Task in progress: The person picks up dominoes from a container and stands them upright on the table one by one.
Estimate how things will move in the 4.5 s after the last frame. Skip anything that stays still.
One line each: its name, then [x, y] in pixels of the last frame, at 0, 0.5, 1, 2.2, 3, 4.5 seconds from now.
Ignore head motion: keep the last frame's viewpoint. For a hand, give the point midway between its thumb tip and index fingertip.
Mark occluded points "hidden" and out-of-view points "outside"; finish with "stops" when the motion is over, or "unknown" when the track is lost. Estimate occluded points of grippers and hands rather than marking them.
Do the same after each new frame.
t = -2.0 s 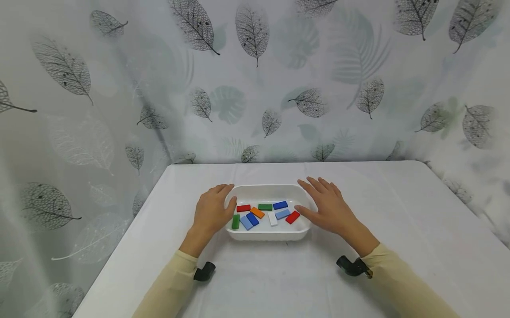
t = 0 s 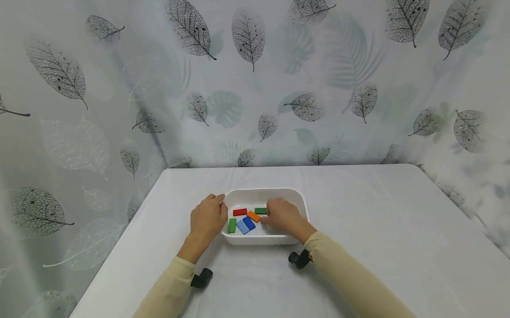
white domino: hidden [264, 215] [263, 211] [283, 202] [302, 195] [318, 204]
right hand: [267, 221] [266, 219] [266, 213] [284, 199] [303, 192] [320, 203]

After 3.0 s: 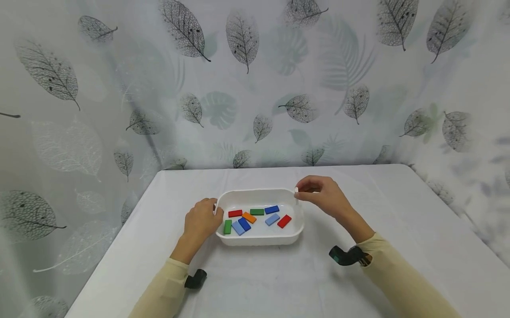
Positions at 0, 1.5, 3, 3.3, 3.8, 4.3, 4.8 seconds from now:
white domino: [296, 195] [313, 204] [314, 208] stops
right hand: [298, 192] [314, 203] [317, 204] [315, 198] [304, 194] [284, 196] [274, 202]

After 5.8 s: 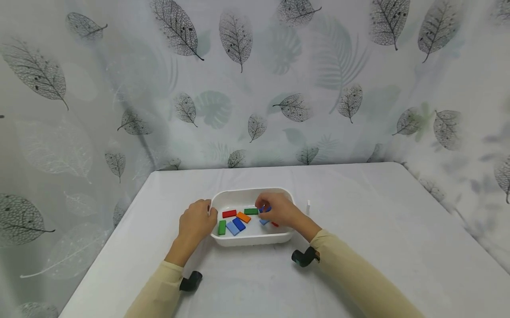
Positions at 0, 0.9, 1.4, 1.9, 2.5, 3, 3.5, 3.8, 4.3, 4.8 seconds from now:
light blue domino: [264, 221] [261, 217] [260, 216] [260, 211] [262, 206] [273, 196] [287, 196] [294, 196] [306, 195] [315, 197]
right hand: [260, 213] [260, 223] [260, 218] [260, 211] [262, 203] [274, 194] [288, 190] [295, 190] [308, 190] [317, 193]

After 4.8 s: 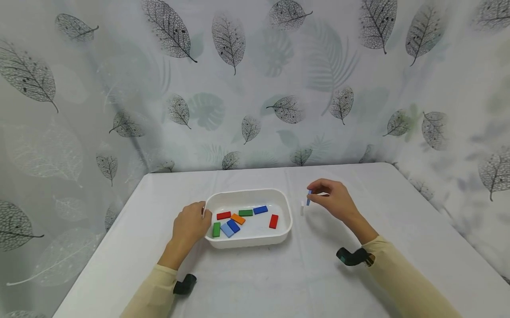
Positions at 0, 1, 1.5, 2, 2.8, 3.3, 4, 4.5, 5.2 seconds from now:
light blue domino: [308, 198] [311, 207] stops
right hand: [310, 193] [314, 202] [313, 205] [313, 205] [312, 193] [292, 188] [273, 194] [264, 197] [256, 203]

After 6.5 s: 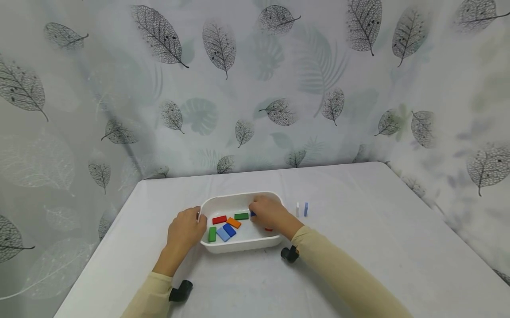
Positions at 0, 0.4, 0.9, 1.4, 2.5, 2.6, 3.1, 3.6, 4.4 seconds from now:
dark blue domino: [253, 214] [255, 216] [254, 210] [250, 204] [268, 194] [271, 193] [284, 188] [296, 188] [311, 193]
right hand: [255, 218] [257, 220] [252, 214] [249, 206] [269, 190] [271, 190] [285, 185] [298, 183] [313, 189]

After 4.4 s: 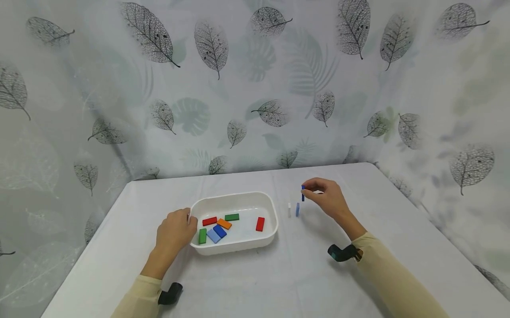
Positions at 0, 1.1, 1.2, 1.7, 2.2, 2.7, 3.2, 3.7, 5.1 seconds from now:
dark blue domino: [303, 193] [306, 205] [306, 206] stops
right hand: [305, 190] [307, 201] [307, 201] [308, 204] [308, 205] [309, 206] [311, 199] [301, 188] [251, 208]

